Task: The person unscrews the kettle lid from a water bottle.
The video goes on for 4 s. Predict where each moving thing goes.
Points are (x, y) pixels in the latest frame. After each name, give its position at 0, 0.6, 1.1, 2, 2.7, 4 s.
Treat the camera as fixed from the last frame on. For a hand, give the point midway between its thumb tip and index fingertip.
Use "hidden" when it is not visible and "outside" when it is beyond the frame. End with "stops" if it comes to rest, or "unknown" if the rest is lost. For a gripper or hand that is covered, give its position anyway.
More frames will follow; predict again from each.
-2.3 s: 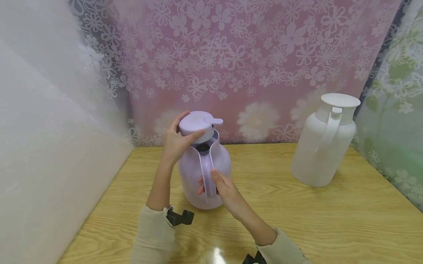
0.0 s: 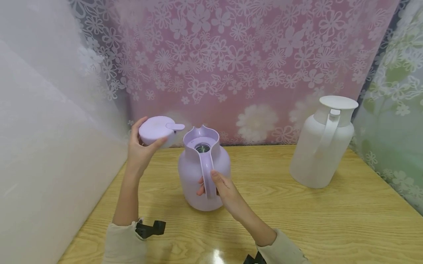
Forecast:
purple kettle lid: (158, 131) (153, 145) (156, 155) (155, 162) (153, 166) (166, 181)
left hand: (161, 127) (155, 143) (158, 152) (157, 159) (158, 161) (175, 178)

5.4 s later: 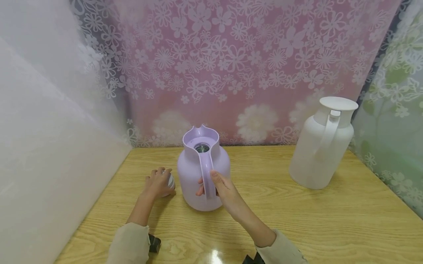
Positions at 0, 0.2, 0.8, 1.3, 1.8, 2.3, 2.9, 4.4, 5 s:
left hand: (178, 179) (178, 178) (174, 171) (172, 150) (216, 137) (275, 147) (302, 144) (311, 147) (309, 147)
right hand: (210, 176) (210, 176) (216, 171) (250, 160) (299, 146) (354, 135) (362, 141) (342, 146) (342, 146)

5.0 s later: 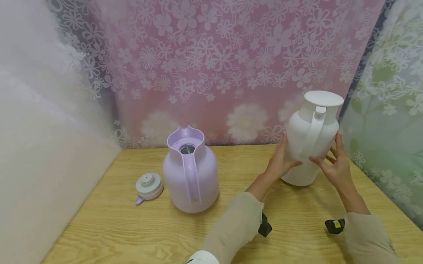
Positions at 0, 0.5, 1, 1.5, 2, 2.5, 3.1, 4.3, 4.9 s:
white kettle: (311, 143) (307, 144) (302, 149) (293, 158) (288, 161) (287, 161) (287, 163) stops
white kettle lid: (324, 99) (322, 97) (317, 102) (305, 111) (297, 116) (296, 117) stops
left hand: (296, 147) (293, 149) (289, 155) (282, 164) (278, 168) (279, 170) (279, 171) (274, 174) (263, 162)
right hand: (328, 145) (328, 148) (324, 154) (317, 161) (310, 164) (311, 164) (311, 165) (306, 158) (300, 161)

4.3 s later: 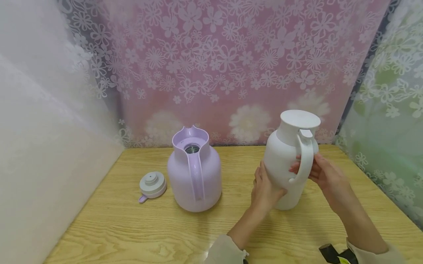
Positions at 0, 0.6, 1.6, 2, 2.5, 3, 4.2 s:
left hand: (278, 174) (266, 162) (332, 122) (340, 123) (332, 130) (328, 130) (334, 119)

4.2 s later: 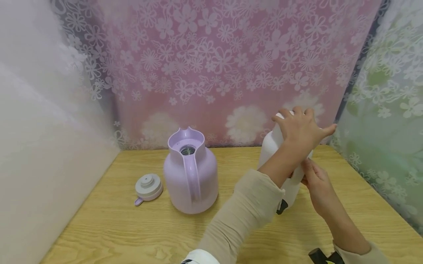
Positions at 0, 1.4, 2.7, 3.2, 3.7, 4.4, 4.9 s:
left hand: (328, 119) (320, 124) (311, 127) (319, 124) (308, 122) (305, 125) (312, 122)

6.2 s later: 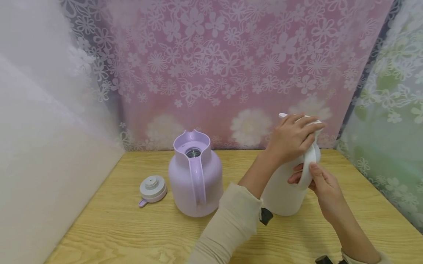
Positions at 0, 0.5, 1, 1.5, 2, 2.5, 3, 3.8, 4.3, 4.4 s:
left hand: (324, 129) (328, 128) (330, 127) (312, 126) (320, 126) (321, 125) (319, 124) (323, 125) (326, 121) (324, 119)

